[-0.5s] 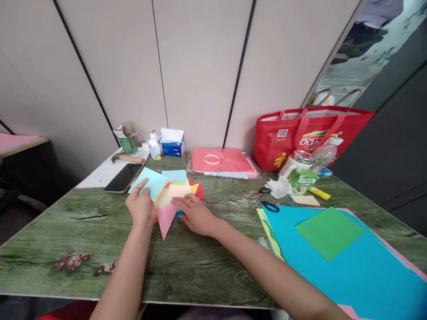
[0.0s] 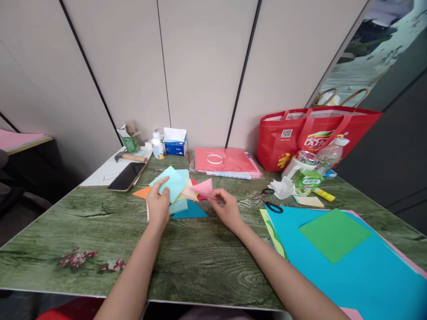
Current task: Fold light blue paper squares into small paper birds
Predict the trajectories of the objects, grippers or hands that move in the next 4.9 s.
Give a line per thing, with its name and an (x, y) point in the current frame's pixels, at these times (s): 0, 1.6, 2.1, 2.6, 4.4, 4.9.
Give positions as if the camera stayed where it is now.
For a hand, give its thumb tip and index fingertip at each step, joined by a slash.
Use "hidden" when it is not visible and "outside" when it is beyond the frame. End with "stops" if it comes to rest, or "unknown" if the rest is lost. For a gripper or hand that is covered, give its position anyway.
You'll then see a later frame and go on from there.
stack of mixed-color paper squares: hidden (176, 185) hidden hidden (175, 185) (188, 190)
pink folded paper: (202, 188) (176, 184) hidden hidden hidden hidden
bright blue folded paper: (191, 212) (196, 211) (202, 202) (223, 184) (180, 185) (194, 190)
yellow folded paper: (201, 187) (201, 187) (201, 187) (201, 187) (201, 187) (217, 179)
right hand: (208, 199)/(209, 201) (204, 208)/(205, 200) (208, 206)/(208, 206) (226, 190)/(224, 192) (214, 205)/(204, 193) (223, 191)/(224, 186)

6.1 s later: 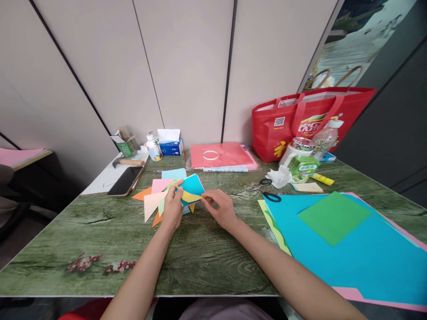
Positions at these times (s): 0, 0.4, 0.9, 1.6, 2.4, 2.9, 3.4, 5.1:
stack of mixed-color paper squares: (190, 189) (190, 188) (190, 191) (195, 197) (195, 195) (149, 185) (172, 187) (135, 171)
bright blue folded paper: (192, 185) (191, 186) (190, 184) (193, 203) hidden hidden hidden hidden
yellow folded paper: (189, 197) (191, 201) (196, 194) (199, 193) (197, 194) (149, 184) (172, 187) (133, 168)
peach folded paper: hidden hidden hidden hidden hidden (183, 189) (200, 180) (139, 180)
left hand: (184, 187)/(185, 181) (183, 186)/(182, 181) (183, 185)/(184, 182) (188, 186)/(194, 182) (197, 197)/(197, 185) (153, 188)/(149, 179) (177, 191)/(176, 182) (133, 177)/(124, 168)
right hand: (204, 200)/(200, 198) (198, 205)/(198, 197) (201, 200)/(204, 198) (206, 197)/(209, 200) (207, 194)/(203, 193) (203, 209)/(188, 204) (218, 184)/(208, 186) (200, 197)/(201, 186)

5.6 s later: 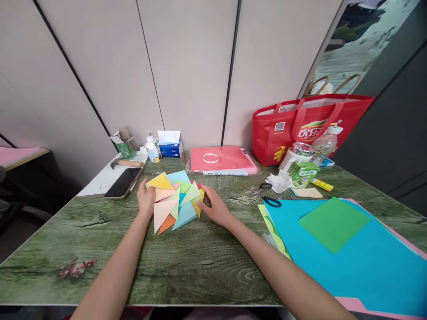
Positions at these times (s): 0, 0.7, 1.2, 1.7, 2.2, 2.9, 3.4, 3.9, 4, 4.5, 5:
stack of mixed-color paper squares: (160, 184) (149, 185) (152, 177) (149, 176) (172, 186) (185, 184) (203, 191) (208, 193) (210, 194) (186, 184) (187, 186)
yellow folded paper: (160, 181) (146, 180) (148, 173) (144, 171) (171, 179) hidden hidden hidden hidden hidden hidden
peach folded paper: (163, 194) (150, 189) (153, 180) (150, 178) (172, 192) (187, 184) (200, 195) hidden hidden hidden hidden
pale green folded paper: (191, 193) (191, 199) (191, 199) (191, 199) (204, 207) (215, 207) (219, 186) (219, 194) (219, 194) (191, 184) (192, 187)
golden yellow folded paper: (198, 204) (213, 222) (213, 222) (213, 222) (213, 222) (213, 222) (213, 222) (213, 222) (213, 222) (221, 229) (227, 229)
light blue folded paper: (185, 215) (206, 238) stops
red folded paper: (199, 187) hidden hidden hidden (209, 201) stops
lime green folded paper: (183, 188) (178, 187) (179, 195) (181, 199) stops
stack of light blue paper squares: (178, 178) (178, 178) (178, 178) (170, 174) (176, 176) stops
left hand: (153, 187)/(148, 178) (148, 196)/(148, 186) (156, 188)/(154, 179) (152, 184)/(148, 175) (163, 187)/(160, 183) (184, 187)/(184, 177) (203, 194)/(199, 180) (201, 189)/(197, 175) (206, 193)/(204, 182) (185, 190)/(185, 179) (185, 191)/(183, 179)
right hand: (197, 202)/(199, 186) (186, 184)/(181, 178) (188, 199)/(182, 194) (182, 189)/(179, 189) (208, 218)/(203, 200) (222, 197)/(219, 197) (219, 194)/(222, 197) (217, 200)/(221, 197) (216, 200)/(220, 199) (213, 214)/(212, 208) (227, 218)/(214, 216)

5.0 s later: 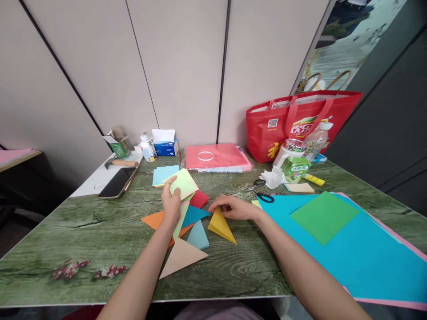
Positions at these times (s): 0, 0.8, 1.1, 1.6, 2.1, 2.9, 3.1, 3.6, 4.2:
stack of mixed-color paper squares: (181, 184) (200, 190) (205, 192) (178, 180) (178, 181) (197, 189) (198, 189) (193, 184) (184, 183)
pale green folded paper: (183, 184) (199, 194) hidden hidden hidden hidden hidden hidden hidden
golden yellow folded paper: (221, 226) (208, 184) (208, 185) (179, 179) (179, 181) (197, 196) (198, 195) hidden hidden
bright blue folded paper: (195, 215) (195, 215) (195, 215) (196, 213) (195, 212) (203, 183) (205, 183) (197, 184) (190, 182)
left hand: (179, 189)/(177, 177) (198, 193)/(194, 177) (204, 191)/(202, 176) (178, 185)/(176, 176) (175, 186)/(173, 176) (191, 184)/(187, 173) (191, 184)/(191, 172) (191, 184)/(192, 183) (184, 184)/(185, 179)
right hand: (221, 215)/(208, 213) (215, 194)/(215, 196) (212, 199)/(205, 191) (210, 204)/(205, 203) (205, 209)/(205, 201) (215, 196)/(208, 194) (215, 195)/(207, 194) (216, 197)/(209, 196) (200, 227)/(197, 229)

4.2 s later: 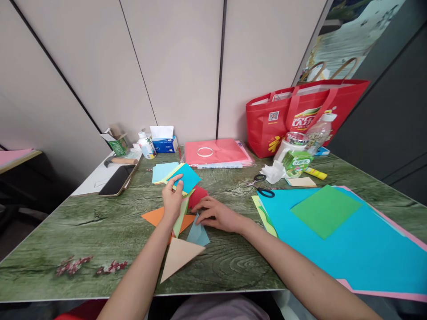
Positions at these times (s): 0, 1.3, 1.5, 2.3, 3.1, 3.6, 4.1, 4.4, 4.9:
stack of mixed-color paper squares: (183, 180) (201, 186) (193, 182) (195, 185) (205, 188) (193, 181) (177, 175) (176, 178) (191, 185)
light blue folded paper: (198, 233) (205, 184) (197, 182) (197, 186) hidden hidden hidden hidden hidden
peach folded paper: (180, 255) (180, 255) (180, 255) (222, 179) (208, 182) (195, 180) (180, 174) (179, 177) (193, 184)
red folded paper: (197, 196) (197, 196) (197, 196) (197, 196) (197, 196) (197, 196) (196, 197) (199, 193) (217, 182)
left hand: (182, 181)/(183, 176) (196, 183)/(199, 188) (188, 180)/(190, 183) (190, 188)/(193, 176) (200, 193)/(196, 171) (183, 187)/(190, 180) (174, 178)/(175, 174) (173, 181)/(175, 176) (186, 187)/(188, 178)
right hand: (199, 223)/(196, 225) (215, 189)/(213, 187) (212, 191)/(211, 195) (225, 185)/(225, 191) (206, 200)/(203, 190) (205, 201)/(204, 193) (211, 205)/(196, 200) (212, 192)/(207, 191) (220, 186)/(223, 186)

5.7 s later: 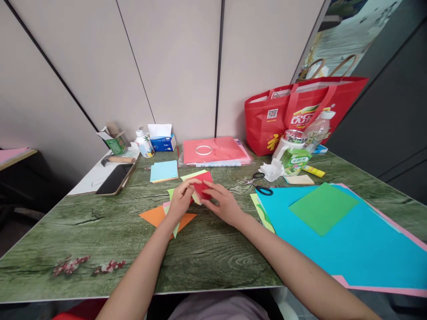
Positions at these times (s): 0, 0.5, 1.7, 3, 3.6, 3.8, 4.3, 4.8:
stack of mixed-color paper squares: (199, 186) (165, 173) (166, 173) (202, 188) (165, 175) (172, 176) (192, 180) (191, 181)
red folded paper: (203, 185) (169, 172) (170, 173) hidden hidden hidden hidden hidden
red folded paper: (194, 194) (194, 194) (194, 194) hidden (192, 193) (199, 181) (192, 183) (192, 184)
pale green folded paper: (175, 230) (174, 215) (181, 199) hidden hidden hidden hidden hidden
pink folded paper: (166, 206) (170, 204) (178, 208) (206, 191) (167, 174) (172, 175) (192, 174) hidden
left hand: (194, 187)/(200, 181) (161, 176)/(162, 168) (160, 177)/(160, 169) (200, 188)/(202, 181) (163, 179)/(164, 170) (170, 181)/(171, 171) (189, 185)/(189, 173) (187, 184)/(185, 173)
right hand: (204, 201)/(200, 193) (183, 249)/(170, 229) (180, 232)/(180, 210) (205, 192)/(207, 183) (204, 197)/(196, 192) (209, 188)/(203, 184) (201, 199)/(194, 195) (202, 200)/(193, 193)

